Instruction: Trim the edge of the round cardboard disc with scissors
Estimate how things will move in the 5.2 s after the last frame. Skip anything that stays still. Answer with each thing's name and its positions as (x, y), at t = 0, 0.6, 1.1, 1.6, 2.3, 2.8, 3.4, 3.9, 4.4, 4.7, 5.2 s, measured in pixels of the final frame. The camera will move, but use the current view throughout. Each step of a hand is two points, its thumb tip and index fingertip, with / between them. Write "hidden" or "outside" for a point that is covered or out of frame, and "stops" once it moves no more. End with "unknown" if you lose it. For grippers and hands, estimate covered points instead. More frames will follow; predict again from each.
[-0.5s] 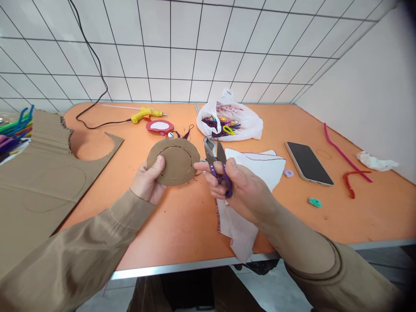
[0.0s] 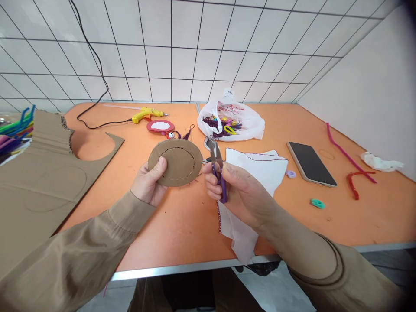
round cardboard disc: (176, 162) (174, 161) (175, 163) (176, 163) (168, 159) (175, 162) (155, 154) (167, 160) (167, 160) (166, 160) (170, 169)
purple thread snips: (219, 173) (209, 175) (210, 177) (210, 180) (201, 175) (207, 169) (183, 197) (187, 200) stops
black-handled scissors: (207, 161) (207, 161) (207, 161) (207, 161) (207, 161) (207, 161) (207, 161) (205, 162) (209, 148) (219, 137) (222, 150)
left hand: (167, 155)/(172, 150) (166, 155)/(172, 150) (168, 156)/(174, 151) (168, 156)/(175, 151) (162, 151)/(166, 145) (174, 159)/(177, 156) (148, 143)/(151, 141) (158, 149)/(165, 143) (157, 149)/(164, 144) (156, 149)/(164, 144) (167, 154)/(171, 154)
right hand: (219, 161)/(204, 173) (209, 168)/(202, 184) (212, 165)/(200, 189) (208, 173)/(200, 195) (201, 174)/(193, 185) (208, 167)/(199, 182) (186, 204)/(176, 190) (214, 164)/(207, 157) (218, 159)/(208, 148) (224, 157)/(208, 145) (209, 171)/(211, 159)

